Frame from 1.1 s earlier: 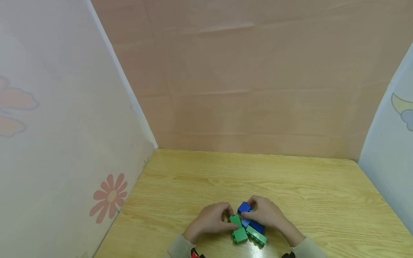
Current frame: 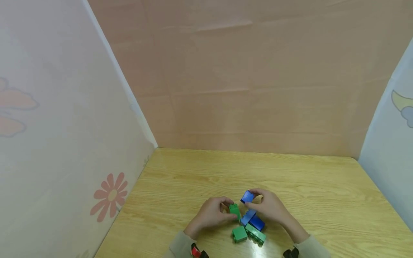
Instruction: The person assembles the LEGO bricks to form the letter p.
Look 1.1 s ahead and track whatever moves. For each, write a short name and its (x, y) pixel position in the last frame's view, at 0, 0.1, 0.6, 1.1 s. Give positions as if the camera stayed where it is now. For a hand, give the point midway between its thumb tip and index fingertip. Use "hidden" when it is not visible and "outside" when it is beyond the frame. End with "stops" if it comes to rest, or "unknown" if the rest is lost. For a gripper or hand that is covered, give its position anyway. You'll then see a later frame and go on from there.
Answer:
green square LEGO brick: (235, 211) (235, 210) (238, 204) (244, 197)
dark blue square LEGO brick: (248, 197) (249, 197) (251, 193) (255, 185)
left hand: (240, 214) (240, 214) (244, 207) (250, 201)
right hand: (250, 201) (251, 200) (254, 196) (259, 186)

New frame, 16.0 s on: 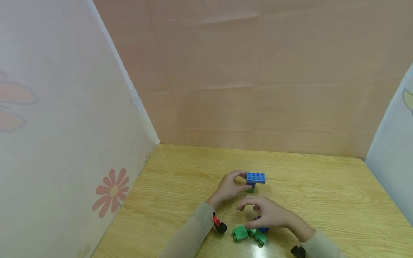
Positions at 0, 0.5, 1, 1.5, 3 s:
green square LEGO brick: (240, 234) (240, 234) (240, 234) (241, 233) (246, 190)
right hand: (245, 220) (242, 232) (241, 239) (242, 239) (252, 194)

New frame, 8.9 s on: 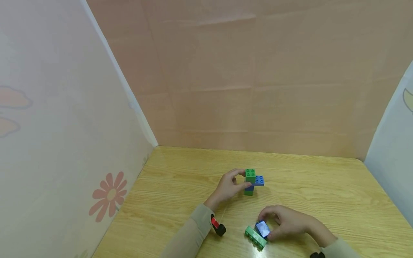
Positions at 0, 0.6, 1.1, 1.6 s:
dark blue rounded LEGO brick: (263, 229) (264, 212) (266, 183) (265, 174)
right hand: (268, 232) (270, 215) (272, 187) (269, 176)

